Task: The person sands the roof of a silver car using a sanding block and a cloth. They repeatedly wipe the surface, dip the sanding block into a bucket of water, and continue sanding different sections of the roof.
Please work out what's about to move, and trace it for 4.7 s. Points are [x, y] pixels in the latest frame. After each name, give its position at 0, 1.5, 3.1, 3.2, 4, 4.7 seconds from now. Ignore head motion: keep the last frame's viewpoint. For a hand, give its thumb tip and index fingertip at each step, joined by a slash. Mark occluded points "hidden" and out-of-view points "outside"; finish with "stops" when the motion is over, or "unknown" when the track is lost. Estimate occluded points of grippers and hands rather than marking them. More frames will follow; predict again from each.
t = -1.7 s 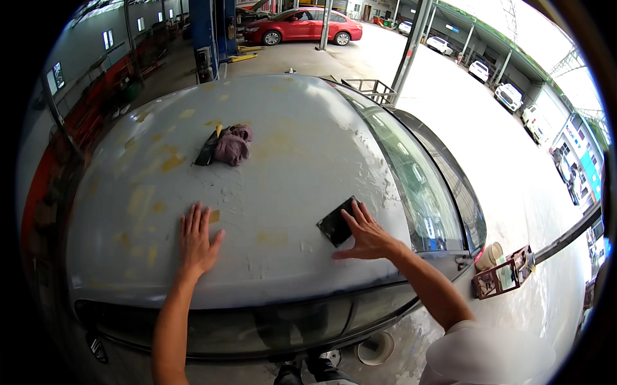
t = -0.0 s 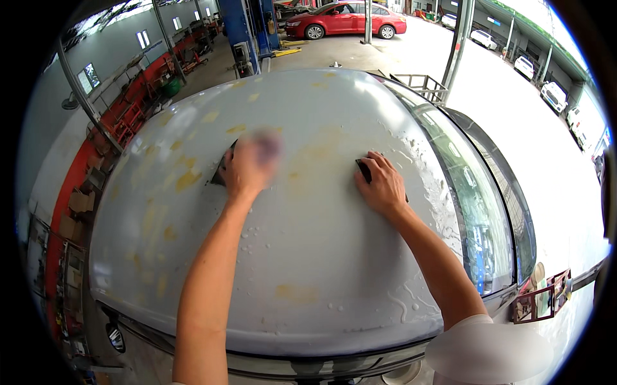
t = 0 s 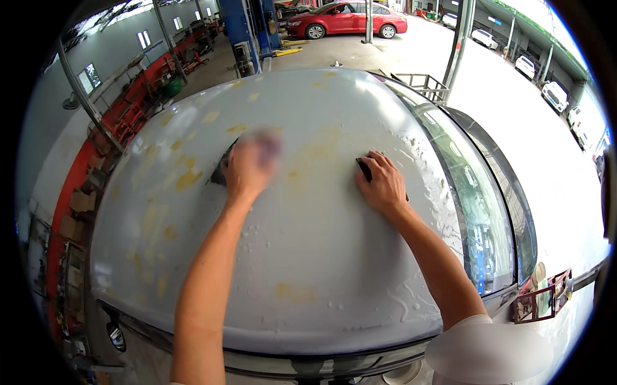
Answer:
black sandpaper-wrapped sanding block: [367, 171] [408, 149] [406, 227] [409, 220] [411, 142] [403, 188]
crumpled purple cloth: [263, 149] [277, 163] [311, 179] [316, 180] [325, 186] [318, 189]
folded black sandpaper with yellow tip: [222, 167] [169, 166] stops
left hand: [272, 159]/[261, 147] [279, 195]/[269, 169] [312, 210]/[314, 181] [309, 210]/[311, 181] [322, 223]/[325, 191] [316, 226]/[321, 193]
right hand: [360, 173]/[366, 159] [382, 165]/[397, 142] [387, 238]/[415, 207] [384, 240]/[412, 208] [395, 149]/[412, 132] [392, 217]/[404, 177]

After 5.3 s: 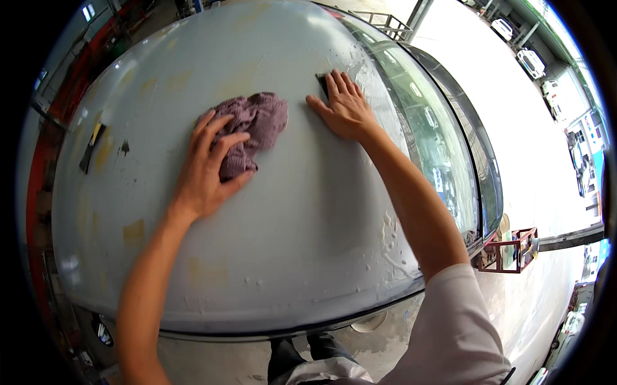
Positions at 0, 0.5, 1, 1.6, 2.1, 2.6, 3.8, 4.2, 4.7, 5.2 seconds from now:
black sandpaper-wrapped sanding block: [329, 88] [225, 238] [156, 268] [212, 272] [242, 286] [185, 285] [134, 255] [125, 245] [151, 270] [152, 251]
crumpled purple cloth: [250, 129] [217, 142] [204, 151] stops
left hand: [244, 173]/[244, 137] [232, 174]/[210, 118] [133, 277]/[114, 246] [130, 280]/[110, 250] [131, 285]/[110, 255] [118, 291]/[100, 265] [125, 291]/[105, 263] [124, 292]/[104, 264] [123, 294]/[103, 266] [111, 295]/[94, 270]
right hand: [308, 100]/[332, 72] [243, 293]/[216, 235] [191, 326]/[156, 269] [246, 325]/[206, 273] [269, 338]/[229, 281] [214, 334]/[183, 277] [152, 298]/[130, 242] [142, 288]/[121, 235] [170, 319]/[150, 262] [172, 296]/[150, 237]

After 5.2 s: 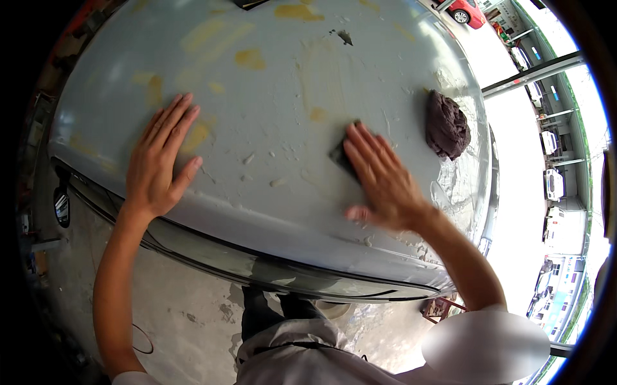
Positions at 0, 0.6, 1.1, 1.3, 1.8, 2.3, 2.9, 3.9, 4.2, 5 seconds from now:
black sandpaper-wrapped sanding block: [351, 154] [310, 114] [328, 147] [331, 125] [337, 197] [362, 213] [293, 180] [173, 83] [194, 122] [253, 152]
left hand: [195, 157]/[195, 106] [207, 155]/[209, 109] [194, 158]/[199, 115] [197, 154]/[201, 111] [196, 151]/[202, 110] [193, 144]/[201, 108] [146, 134]/[156, 106] [145, 124]/[152, 96] [136, 132]/[142, 107] [139, 136]/[147, 112]
right hand: [341, 212]/[349, 138] [289, 170]/[306, 98] [324, 207]/[332, 135] [317, 176]/[332, 105] [339, 231]/[320, 200] [362, 242]/[342, 233] [293, 250]/[276, 184] [159, 141]/[169, 76] [211, 193]/[189, 122] [267, 227]/[248, 149]

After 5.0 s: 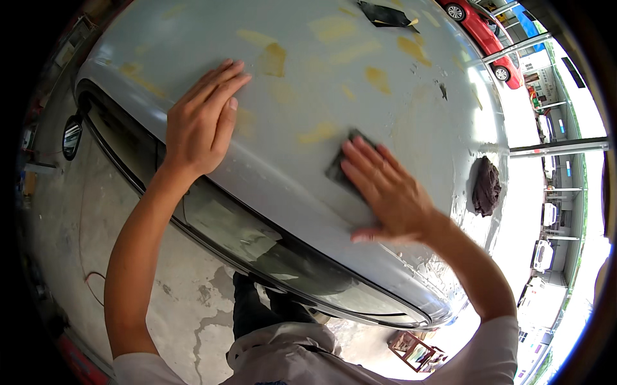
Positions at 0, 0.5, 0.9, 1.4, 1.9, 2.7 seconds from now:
black sandpaper-wrapped sanding block: [352, 164] [298, 118] [283, 137] [333, 179] [333, 179] [287, 131]
right hand: [347, 236]/[345, 158] [288, 194]/[292, 111] [285, 218]/[282, 137] [327, 246]/[320, 171] [331, 250]/[326, 171] [286, 203]/[279, 127]

